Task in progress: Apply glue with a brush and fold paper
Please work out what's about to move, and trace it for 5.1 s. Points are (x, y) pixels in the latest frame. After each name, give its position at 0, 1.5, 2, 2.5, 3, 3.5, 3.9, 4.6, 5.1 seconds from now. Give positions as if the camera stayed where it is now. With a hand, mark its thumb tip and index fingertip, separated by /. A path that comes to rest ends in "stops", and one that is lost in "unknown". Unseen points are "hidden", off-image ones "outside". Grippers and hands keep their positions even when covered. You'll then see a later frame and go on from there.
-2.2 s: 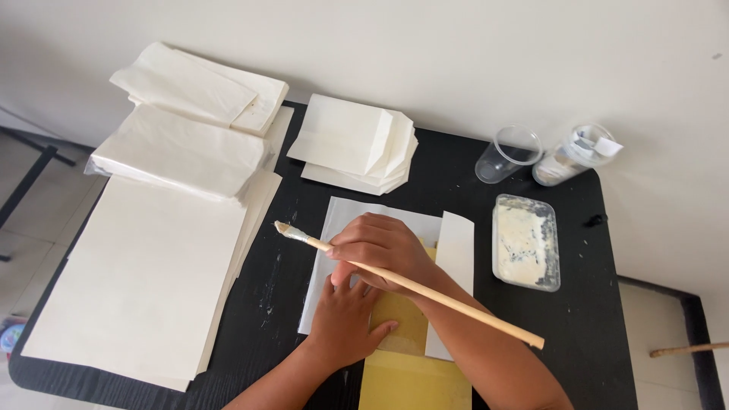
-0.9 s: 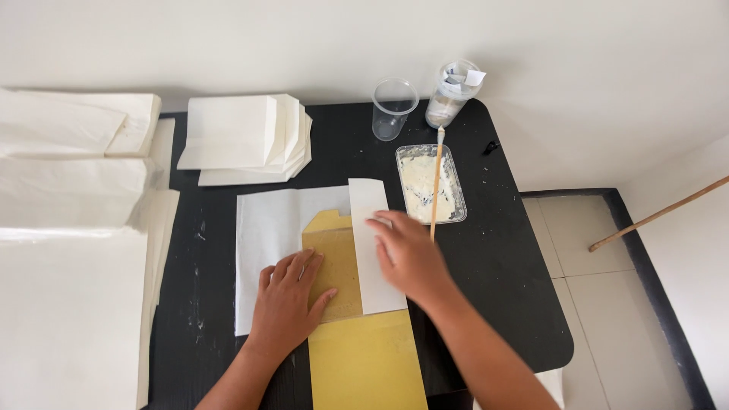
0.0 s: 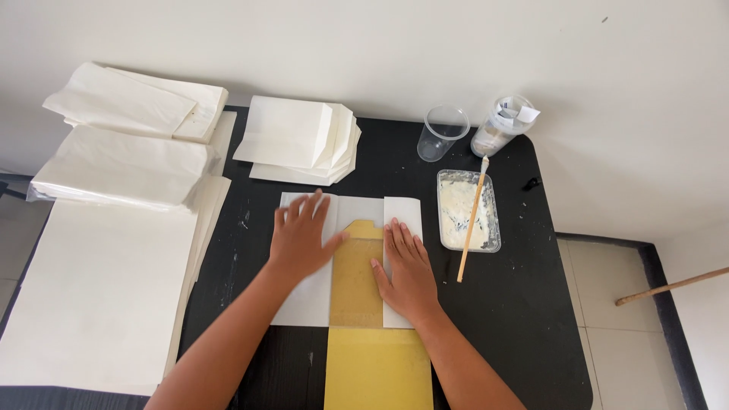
white paper sheet: (347, 261) (344, 253) (361, 253) (368, 250) (373, 252) (375, 253) (376, 252) (372, 259) (372, 260)
left hand: (345, 236)/(326, 200) (314, 186)/(303, 171) (308, 321)/(310, 252) (342, 306)/(337, 276) (339, 312)/(353, 267) (365, 310)/(382, 278) (388, 330)/(394, 288) (385, 269)/(392, 242) (395, 238)/(392, 207)
right hand: (373, 262)/(384, 228) (375, 255)/(387, 222) (375, 251)/(386, 220) (387, 245)/(385, 217) (396, 244)/(393, 214) (394, 242)/(399, 212) (397, 243)/(402, 210) (400, 256)/(394, 227) (401, 250)/(400, 224)

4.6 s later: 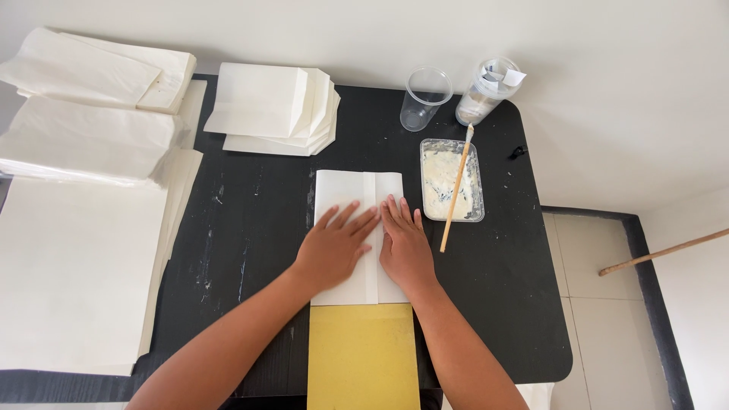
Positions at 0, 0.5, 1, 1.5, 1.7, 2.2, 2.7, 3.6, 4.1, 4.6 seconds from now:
left hand: (372, 246)/(379, 219) (381, 215)/(379, 184) (368, 341)/(381, 296) (374, 221)/(377, 191) (382, 204)/(380, 173) (375, 314)/(379, 265) (370, 255)/(369, 222) (364, 332)/(379, 298) (373, 260)/(372, 230) (377, 203)/(375, 187)

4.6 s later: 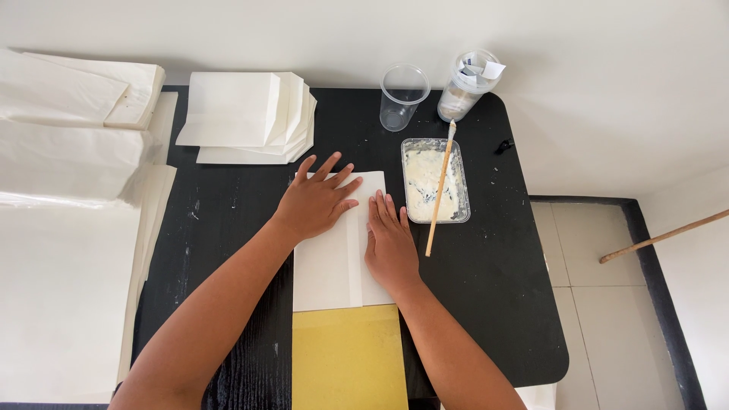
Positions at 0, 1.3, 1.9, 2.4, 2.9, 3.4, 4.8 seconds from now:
white paper sheet: (342, 239) (340, 239) (343, 240) (342, 240) (340, 239) (344, 240) (335, 225)
yellow cardboard template: (346, 325) (346, 325) (346, 325) (346, 325) (346, 325) (346, 325) (332, 318)
left hand: (359, 202)/(358, 185) (356, 336)/(367, 277) (357, 235)/(360, 203) (360, 235)/(353, 191) (349, 328)/(364, 282) (361, 215)/(356, 178) (324, 215)/(327, 184)
right hand: (370, 227)/(370, 200) (372, 228)/(369, 198) (371, 228)/(369, 202) (371, 228)/(368, 201) (372, 228)/(369, 198) (372, 225)/(380, 194) (339, 268)/(348, 202)

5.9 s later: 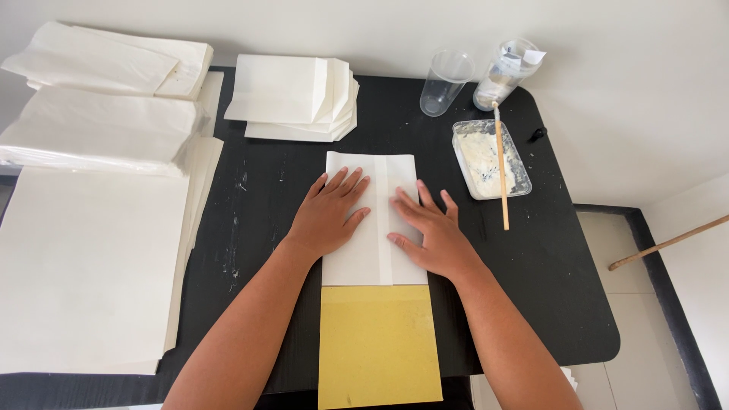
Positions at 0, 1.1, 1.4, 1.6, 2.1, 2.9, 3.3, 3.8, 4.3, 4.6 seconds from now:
yellow cardboard template: (376, 304) (375, 305) (375, 305) (375, 305) (375, 305) (375, 305) (375, 305) (375, 305) (385, 286) (365, 294)
left hand: (367, 208)/(369, 181) (365, 210)/(366, 183) (362, 207)/(365, 183) (361, 208)/(365, 184) (362, 207)/(364, 182) (356, 207)/(364, 184) (355, 205)/(362, 181) (358, 204)/(363, 181) (348, 192)/(336, 174) (348, 189)/(339, 174)
right hand: (388, 236)/(389, 200) (370, 233)/(377, 172) (377, 302)/(368, 194) (377, 214)/(382, 179) (385, 182)/(385, 164) (378, 194)/(374, 169) (370, 204)/(356, 185) (377, 297)/(366, 194) (390, 196)/(386, 177) (391, 192)/(392, 178)

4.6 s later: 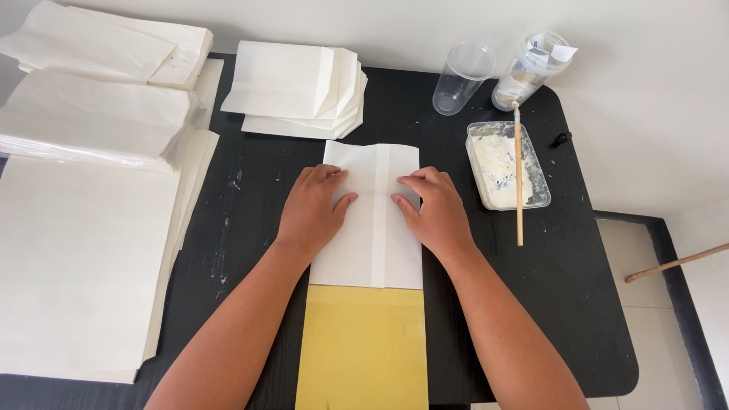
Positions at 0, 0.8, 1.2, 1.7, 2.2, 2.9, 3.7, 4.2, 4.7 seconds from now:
left hand: (352, 192)/(344, 175) (352, 187)/(335, 177) (351, 184)/(336, 173) (344, 186)/(355, 174) (345, 198)/(362, 178) (334, 189)/(354, 189) (392, 201)/(380, 194) (384, 210)/(381, 205) (363, 229)/(363, 224)
right hand: (398, 196)/(399, 182) (398, 189)/(406, 181) (398, 187)/(406, 180) (402, 191)/(397, 187) (397, 191)/(395, 193) (401, 189)/(395, 185) (406, 183)/(396, 172) (406, 183)/(398, 168) (413, 182)/(394, 168)

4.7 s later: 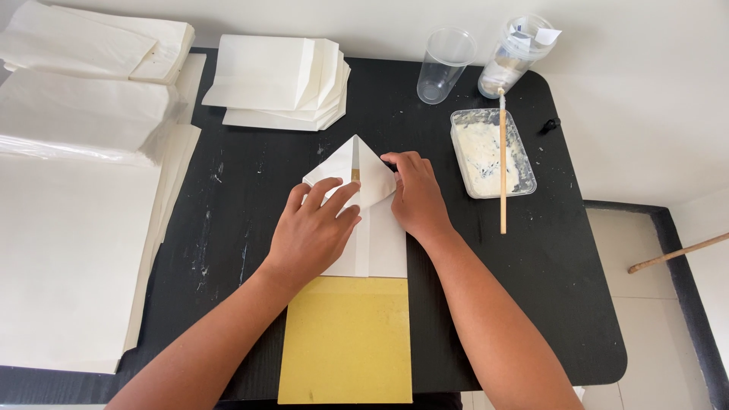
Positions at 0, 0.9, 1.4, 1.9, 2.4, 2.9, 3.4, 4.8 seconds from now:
left hand: (351, 222)/(351, 216) (365, 240)/(357, 192) (358, 241)/(360, 204) (355, 217)/(360, 206) (362, 220)/(354, 219) (370, 246)/(357, 215) (372, 251)/(357, 209) (352, 257)/(358, 233)
right hand: (402, 174)/(383, 160) (366, 191)/(365, 166) (367, 193)/(365, 166) (372, 183)/(364, 161) (374, 182)/(367, 160) (365, 188)/(366, 163) (359, 195)/(365, 167) (352, 227)/(374, 171)

